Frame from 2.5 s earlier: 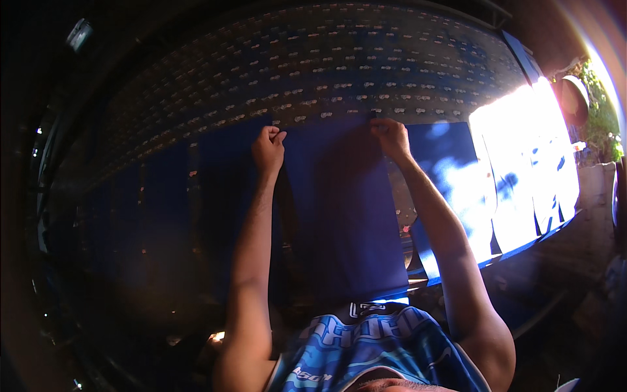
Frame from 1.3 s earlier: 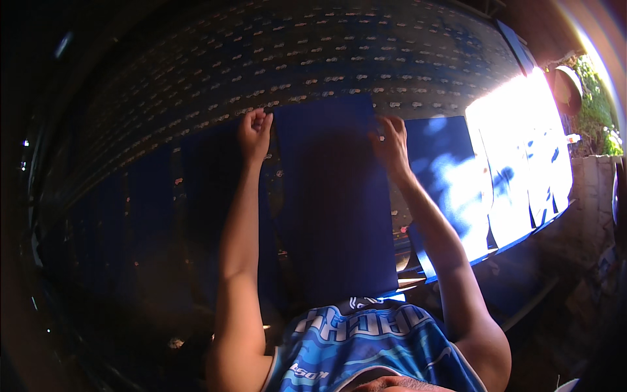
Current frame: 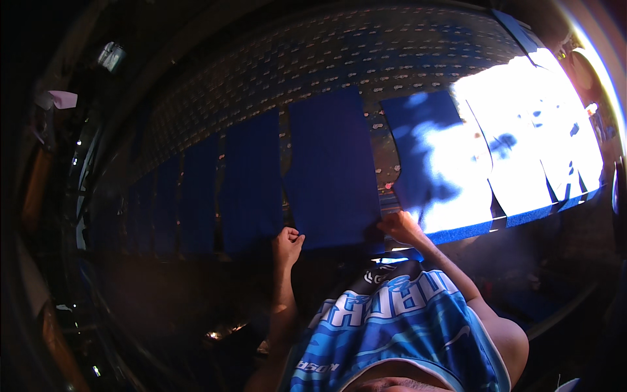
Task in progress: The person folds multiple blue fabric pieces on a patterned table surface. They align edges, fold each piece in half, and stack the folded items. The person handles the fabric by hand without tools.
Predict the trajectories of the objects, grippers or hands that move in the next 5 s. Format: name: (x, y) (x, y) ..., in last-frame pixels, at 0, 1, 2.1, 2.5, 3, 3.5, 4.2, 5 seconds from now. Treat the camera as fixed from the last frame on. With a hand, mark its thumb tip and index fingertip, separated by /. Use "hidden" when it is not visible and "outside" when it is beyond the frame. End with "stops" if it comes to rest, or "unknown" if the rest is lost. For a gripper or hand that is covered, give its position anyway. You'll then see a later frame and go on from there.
blue fabric piece: (331, 167) (339, 164) (325, 148) stops
blue fabric piece: (438, 162) (438, 162) (438, 162) (438, 162) (428, 159) (427, 161) (420, 147) (418, 142)
left hand: (303, 235)/(296, 233) (348, 152)/(333, 132) (361, 179)/(341, 164) (370, 153)/(356, 146) (376, 103)/(370, 102) (379, 101)/(372, 98) (370, 86)/(358, 81) (376, 100)/(365, 94)
right hand: (380, 226)/(385, 224) (385, 231)/(393, 231) (471, 186)/(470, 186) (460, 146)/(458, 147) (439, 96)/(440, 91) (438, 97)/(440, 94) (437, 84)/(438, 84) (438, 95)/(443, 88)

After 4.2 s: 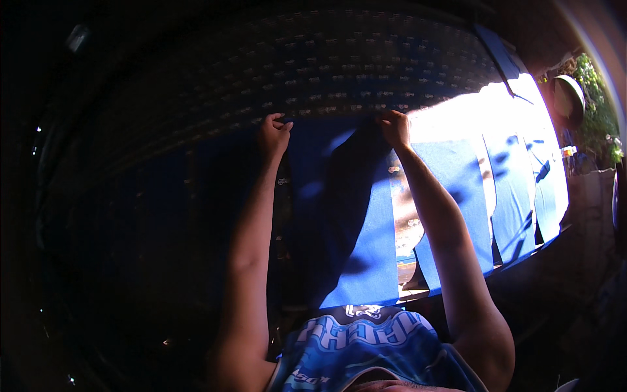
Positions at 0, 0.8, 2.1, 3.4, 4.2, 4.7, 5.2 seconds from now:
blue fabric piece: (341, 201) (338, 197) (331, 207) (318, 197) stops
blue fabric piece: (458, 201) (458, 201) (458, 201) (458, 201) (458, 201) (438, 209) (449, 203)
left hand: (291, 123)/(279, 116) (292, 147)/(282, 137) (289, 264)/(283, 262) (408, 231)/(406, 227) (385, 147)/(379, 145) (376, 142)/(365, 136) (381, 132)/(376, 132)
right hand: (377, 118)/(380, 116) (375, 133)/(384, 123) (382, 275)/(388, 271) (424, 251)/(426, 262) (463, 152)/(467, 147) (448, 140)/(451, 137) (457, 136)/(460, 129)

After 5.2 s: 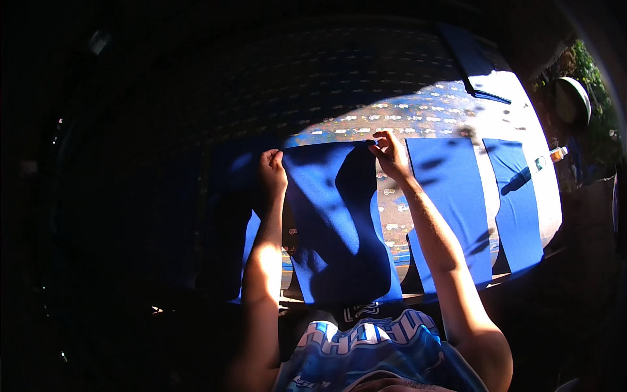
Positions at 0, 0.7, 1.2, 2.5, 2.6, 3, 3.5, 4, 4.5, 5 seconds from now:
blue fabric piece: (336, 216) (339, 210) (342, 206) (338, 214) (338, 216) (336, 214) (340, 202) stops
blue fabric piece: (453, 206) (453, 206) (453, 206) (453, 206) (453, 206) (453, 206) (453, 206) (453, 206) (439, 210) (443, 211)
left hand: (278, 150)/(276, 150) (300, 134)/(293, 129) (304, 131)/(297, 125) (292, 271)/(284, 271) (292, 268)/(284, 266) (287, 266)/(280, 262) (327, 247)/(322, 244) (402, 196)/(398, 193) (384, 149)/(381, 150) (395, 153)/(393, 146)
right hand: (369, 145)/(375, 137) (379, 141)/(376, 129) (376, 136)/(374, 124) (384, 283)/(389, 281) (383, 281)/(389, 278) (380, 282)/(386, 279) (396, 279)/(394, 284) (472, 192)/(473, 192) (459, 141)/(462, 139) (454, 144)/(457, 138)

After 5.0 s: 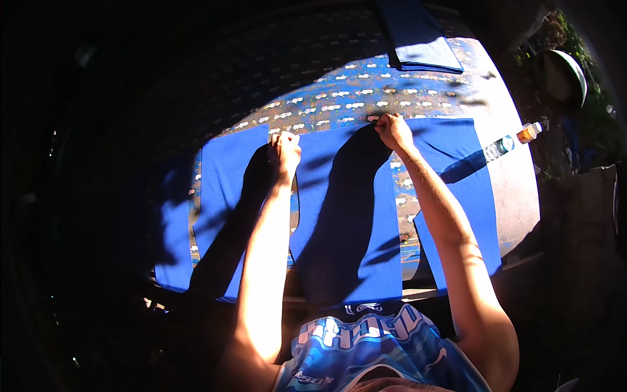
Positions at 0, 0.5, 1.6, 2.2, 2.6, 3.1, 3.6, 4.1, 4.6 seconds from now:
blue fabric piece: (346, 211) (342, 206) (336, 194) (336, 206) (336, 212) (336, 211) (337, 204) (333, 191) (333, 191)
left hand: (279, 154)/(276, 147) (284, 131)/(281, 129) (288, 201)/(279, 202) (307, 290)/(297, 288) (293, 284)/(286, 284) (288, 233)/(274, 227) (284, 230)/(276, 225) (349, 205)/(333, 181) (372, 216)/(354, 192)
right hand: (376, 129)/(380, 121) (372, 123)/(376, 123) (388, 186)/(394, 185) (386, 290)/(397, 288) (379, 287)/(389, 283) (377, 275)/(384, 256) (380, 278)/(381, 261) (396, 275)/(397, 269) (470, 223)/(471, 222)

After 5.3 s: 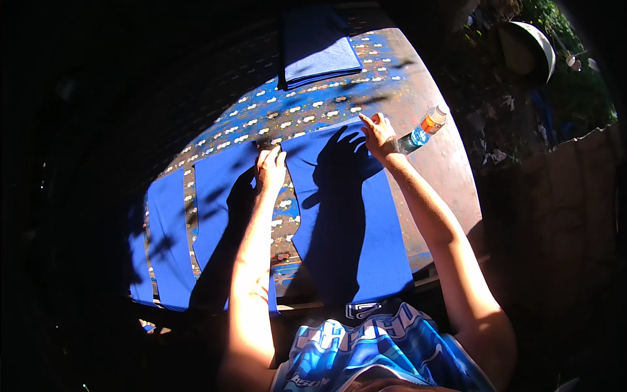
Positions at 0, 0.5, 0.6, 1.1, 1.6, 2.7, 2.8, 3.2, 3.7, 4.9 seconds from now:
blue fabric piece: (348, 206) (347, 204) (347, 204) (348, 208) (347, 219) (340, 201) (340, 201) (338, 210) (340, 215) (338, 218)
left hand: (284, 153)/(278, 148) (291, 147)/(285, 144) (291, 146)/(284, 144) (287, 142)/(279, 141) (257, 179)/(253, 181) (290, 137)/(277, 126) (290, 166)/(276, 157) (308, 288)/(300, 289) (304, 289)/(296, 286) (306, 284)/(293, 275)
right hand: (362, 129)/(361, 121) (359, 125)/(360, 116) (359, 124)/(363, 113) (354, 123)/(360, 115) (381, 145)/(379, 134) (358, 125)/(366, 113) (366, 157)/(374, 143) (402, 270)/(410, 274) (392, 276)/(401, 275) (391, 282)/(400, 280)

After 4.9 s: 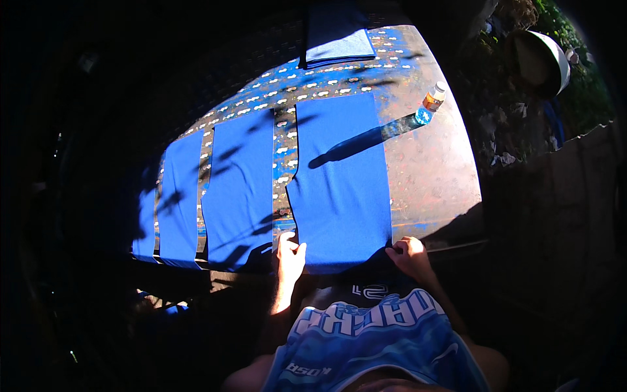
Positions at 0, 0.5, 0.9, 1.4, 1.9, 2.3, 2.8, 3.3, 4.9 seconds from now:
left hand: (304, 245)/(292, 234) (306, 208)/(289, 198) (333, 203)/(328, 184) (327, 160)/(305, 147) (331, 183)/(307, 170) (390, 198)/(366, 181) (446, 222)/(439, 232) (440, 229)/(439, 241) (416, 0)/outside
right hand: (387, 251)/(397, 251) (390, 252)/(399, 252) (388, 256)/(397, 255) (429, 261)/(436, 258) (456, 239)/(462, 237) (471, 220)/(475, 215) (512, 185)/(515, 182) (488, 144)/(488, 141) outside

